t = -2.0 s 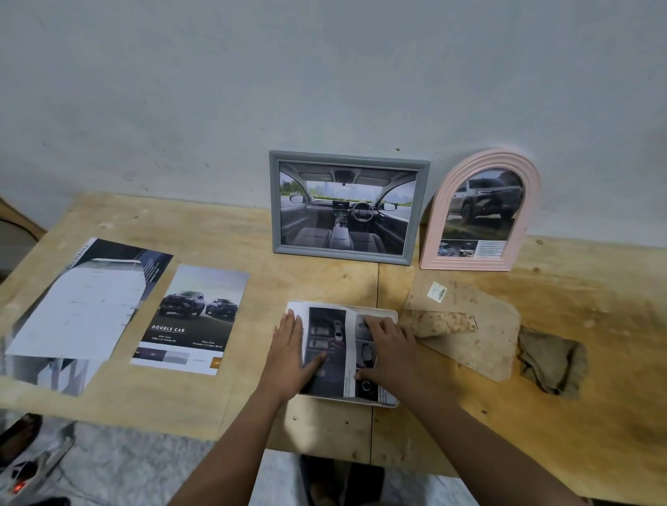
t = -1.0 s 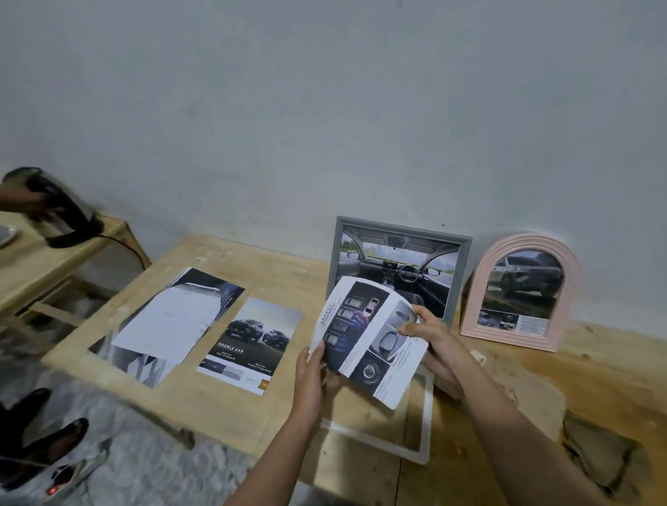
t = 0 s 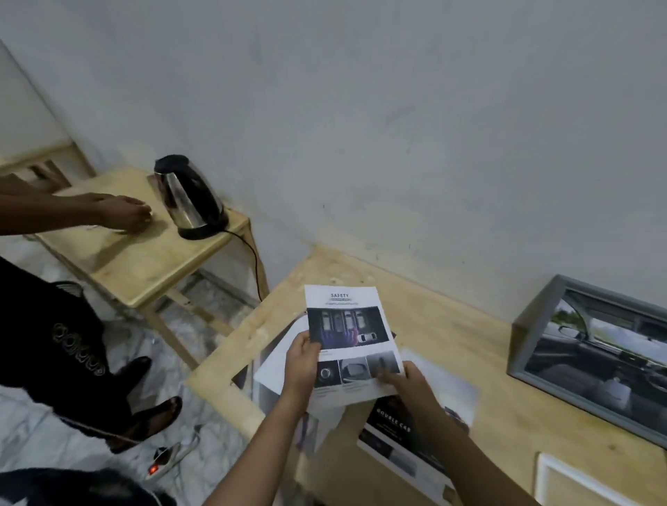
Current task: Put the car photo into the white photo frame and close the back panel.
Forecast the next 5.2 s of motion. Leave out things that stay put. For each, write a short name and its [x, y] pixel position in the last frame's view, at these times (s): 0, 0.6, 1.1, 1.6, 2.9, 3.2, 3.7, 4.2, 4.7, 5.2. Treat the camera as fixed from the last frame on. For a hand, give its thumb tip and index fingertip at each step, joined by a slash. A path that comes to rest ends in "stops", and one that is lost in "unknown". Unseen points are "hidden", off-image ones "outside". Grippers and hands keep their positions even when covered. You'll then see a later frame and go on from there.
car safety brochure page: [351, 344] [315, 361] [307, 364] [315, 363] stops
Double Cab car photo: [419, 428] [419, 428] [399, 411] [403, 423] outside outside outside outside outside outside
left hand: [317, 344]/[325, 339] [287, 357]/[290, 341] [316, 350]/[315, 328] [387, 384]/[374, 372] outside/[572, 476] outside/[546, 468] outside/[549, 473] outside/[550, 473] [635, 505]/[636, 482] outside
right hand: [375, 375]/[381, 371] [340, 395]/[339, 394] [387, 385]/[388, 388] [433, 442]/[447, 440] outside outside outside outside outside outside

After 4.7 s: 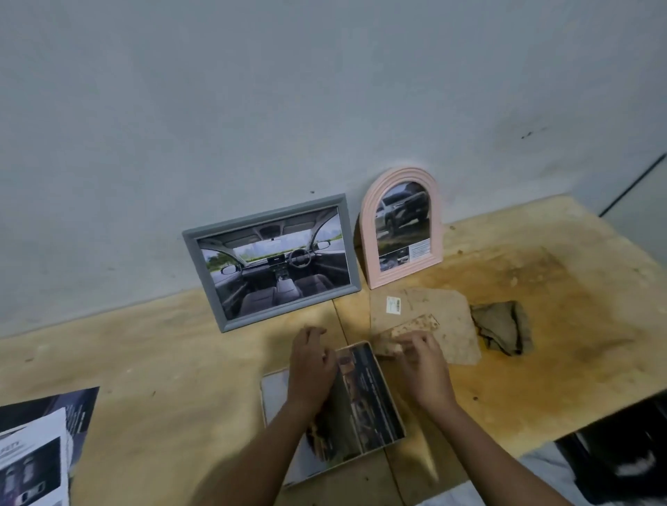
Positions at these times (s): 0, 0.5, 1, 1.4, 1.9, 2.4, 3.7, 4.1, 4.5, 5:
Double Cab car photo: [333, 412] [356, 385] [356, 385] [356, 385] [356, 385] hidden hidden hidden hidden hidden
brown back panel with stand: [425, 324] [423, 313] [455, 312] [426, 334] [332, 392] [335, 396] [338, 393] stops
left hand: [329, 345]/[327, 327] [387, 285]/[375, 294] [413, 290]/[407, 296] [363, 310]/[371, 315] [276, 400]/[275, 391] [285, 409]/[275, 393] [286, 392]/[279, 368] [310, 387]/[309, 358] [340, 406]/[309, 362] [342, 428]/[308, 363]
right hand: [395, 353]/[392, 341] [463, 318]/[477, 319] [499, 309]/[505, 303] [467, 334]/[481, 330] [377, 374]/[387, 362] [375, 375]/[392, 364] [386, 377]/[385, 352] [376, 405]/[351, 353] [384, 407]/[354, 352] [388, 416]/[356, 353]

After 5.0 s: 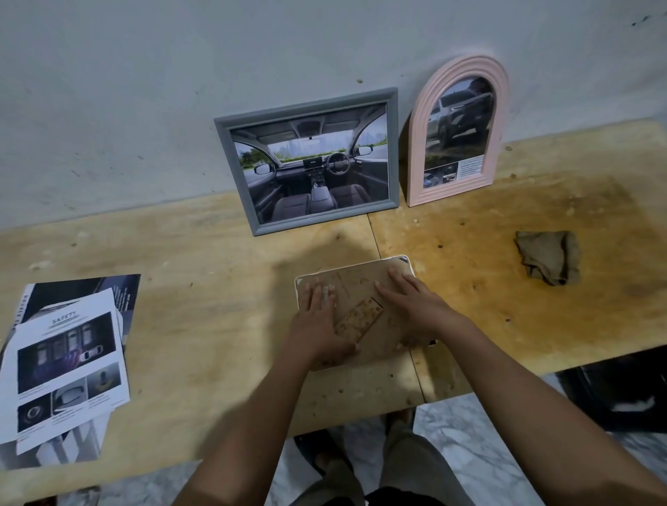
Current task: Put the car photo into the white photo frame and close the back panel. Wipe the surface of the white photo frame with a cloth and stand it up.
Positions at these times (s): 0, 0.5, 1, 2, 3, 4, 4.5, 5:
Double Cab car photo: hidden hidden hidden hidden [383, 238] [382, 248] [399, 253] [442, 270]
white photo frame: [359, 310] [350, 286] [352, 285] [349, 291] [383, 238] [383, 248] [399, 252] [439, 269]
brown back panel with stand: [359, 312] [350, 287] [352, 285] [348, 291] hidden hidden hidden hidden
left hand: [358, 344]/[328, 283] [346, 314]/[305, 275] [349, 318]/[305, 278] [318, 309]/[300, 294] [300, 220]/[301, 218] [321, 227]/[344, 235] [340, 226]/[357, 235] [384, 231]/[398, 244]
right hand: [404, 339]/[378, 278] [398, 321]/[421, 294] [401, 311]/[417, 313] [390, 311]/[409, 295] [421, 241]/[418, 222] [420, 246]/[407, 252] [432, 260]/[419, 262] [472, 259]/[471, 245]

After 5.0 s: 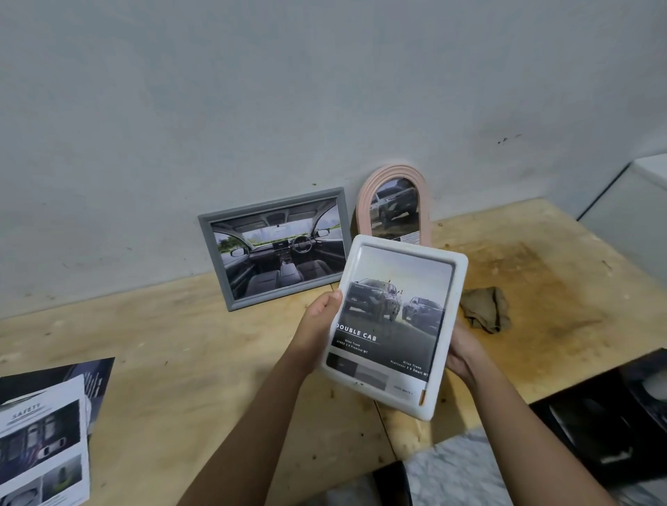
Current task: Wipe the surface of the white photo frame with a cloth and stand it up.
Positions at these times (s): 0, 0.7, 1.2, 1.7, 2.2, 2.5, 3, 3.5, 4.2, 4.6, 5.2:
Double Cab car photo: [392, 324] [395, 303] [403, 338] [405, 345] [409, 347] [407, 345] [406, 353] [405, 349] [406, 344] stops
white photo frame: [392, 324] [395, 303] [403, 338] [405, 345] [409, 347] [407, 345] [406, 353] [405, 349] [406, 344] stops
olive brown cloth: [486, 309] [486, 309] [486, 309] [489, 302] [467, 267] [407, 297] [375, 315] [377, 333] [377, 334] [378, 356] [382, 342]
left hand: [342, 295]/[355, 306] [350, 290]/[361, 295] [364, 326]/[373, 334] [367, 347]/[365, 344] [375, 352]/[374, 347] [377, 353]/[373, 354] [372, 358]/[362, 351] [375, 357]/[372, 369] [384, 384]/[379, 399] [380, 392]/[376, 400] [359, 321]/[355, 325]
right hand: [418, 314]/[416, 302] [445, 296]/[421, 297] [437, 322]/[429, 326] [487, 313]/[513, 311] [463, 265]/[471, 261] [396, 306]/[397, 281] [354, 324]/[349, 300] [366, 340]/[350, 330] [352, 334]/[354, 320] [364, 353]/[359, 338] [366, 349]/[359, 334]

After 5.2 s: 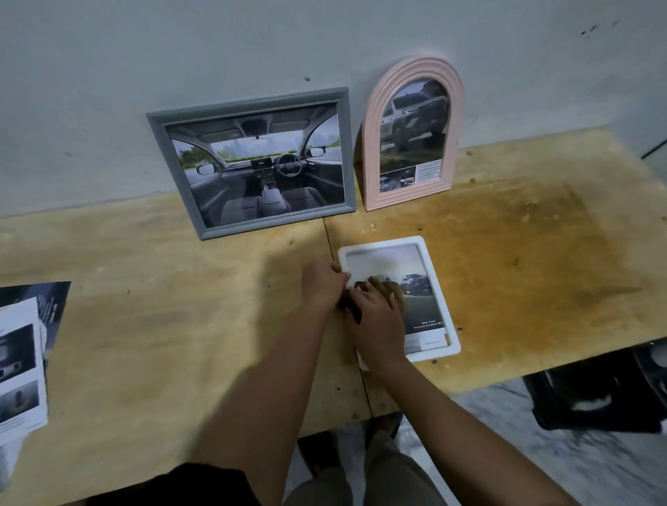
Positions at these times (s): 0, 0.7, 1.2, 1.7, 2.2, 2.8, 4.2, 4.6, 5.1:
olive brown cloth: [373, 298] [384, 346] [387, 350] [435, 343] [491, 301] [448, 311] [418, 279] [410, 277] [408, 279]
left hand: [349, 272]/[344, 275] [349, 274]/[340, 271] [354, 301]/[349, 295] [356, 301]/[352, 299] [355, 305]/[341, 289] [357, 305]/[339, 282] stops
right hand: [353, 305]/[347, 286] [357, 362]/[359, 346] [368, 372]/[364, 362] [423, 361]/[411, 352] [500, 287]/[494, 282] [431, 327]/[437, 298] [396, 282]/[395, 274] [384, 276]/[398, 250] [381, 282]/[409, 254]

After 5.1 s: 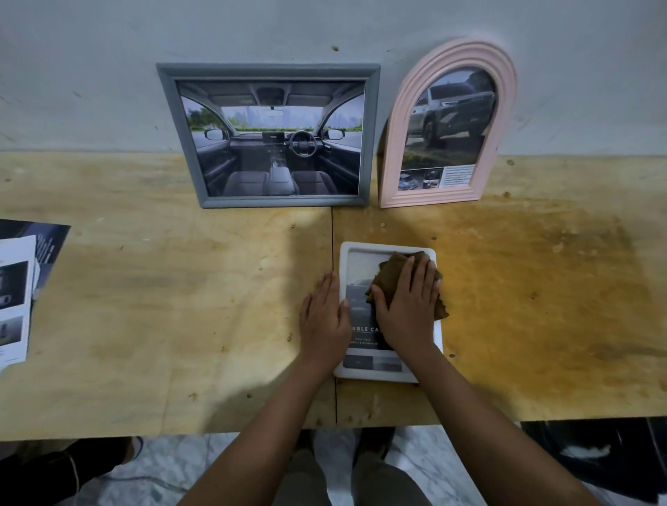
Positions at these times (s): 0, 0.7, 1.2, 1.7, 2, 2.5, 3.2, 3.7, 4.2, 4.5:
Double Cab car photo: [389, 311] [388, 308] [385, 311] [385, 313] [387, 314] [390, 318] [391, 324] [390, 322] [380, 311] [376, 297]
white photo frame: [389, 311] [388, 308] [385, 311] [385, 313] [387, 314] [390, 318] [391, 324] [390, 322] [380, 311] [376, 297]
olive brown cloth: [406, 285] [366, 270] [364, 291] [369, 333] [394, 360] [412, 347] [490, 312] [512, 343] stops
left hand: [342, 298]/[331, 270] [337, 302]/[334, 275] [335, 302]/[332, 275] [335, 303]/[333, 278] [338, 305]/[335, 277] [341, 308]/[337, 282] [345, 307]/[343, 297] [355, 311]/[348, 294] [345, 287]/[344, 277] [337, 271]/[337, 263]
right hand: [376, 283]/[415, 257] [351, 282]/[358, 249] [357, 306]/[345, 274] [369, 355]/[342, 336] [402, 377]/[374, 369] [434, 352]/[406, 328] [503, 330]/[499, 293] [439, 329]/[440, 318] [440, 281]/[438, 287] [437, 262]/[422, 266]

